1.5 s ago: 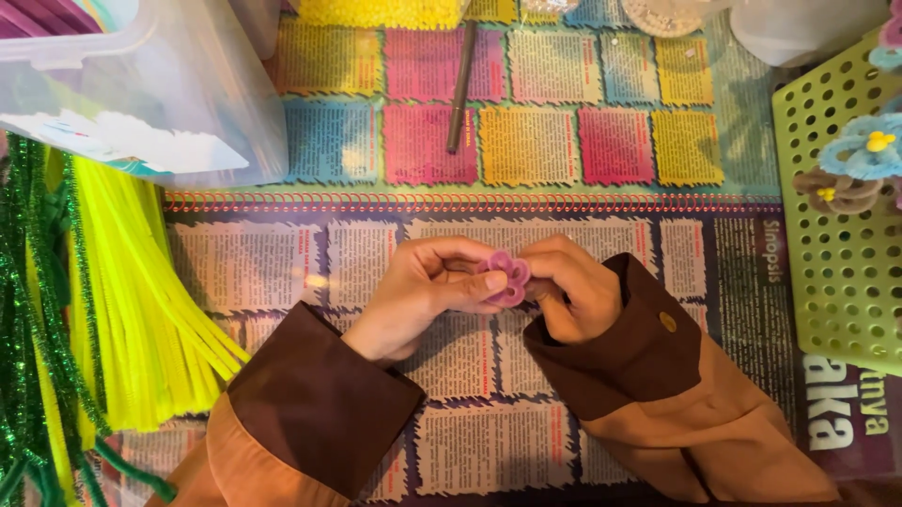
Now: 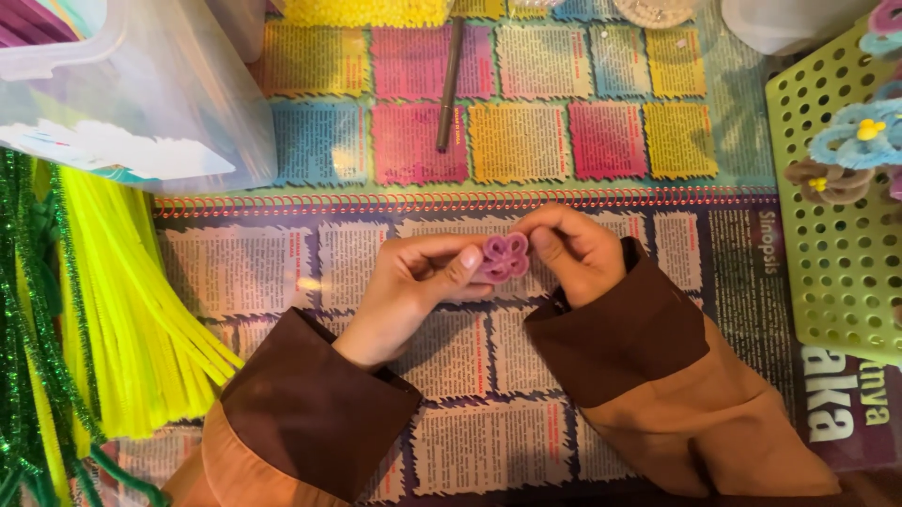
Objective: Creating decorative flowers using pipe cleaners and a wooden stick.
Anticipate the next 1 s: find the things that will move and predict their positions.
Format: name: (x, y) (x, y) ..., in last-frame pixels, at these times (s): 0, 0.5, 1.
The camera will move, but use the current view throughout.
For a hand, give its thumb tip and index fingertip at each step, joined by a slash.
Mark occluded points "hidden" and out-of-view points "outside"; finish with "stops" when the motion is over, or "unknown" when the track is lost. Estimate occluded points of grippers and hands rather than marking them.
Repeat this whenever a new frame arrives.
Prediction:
pink pipe cleaner flower: (505, 258) (496, 272) (489, 242)
left hand: (474, 257)/(494, 244) (479, 270)/(492, 262) (477, 251)/(482, 232)
right hand: (529, 241)/(521, 237) (503, 281)/(501, 268) (505, 251)/(507, 238)

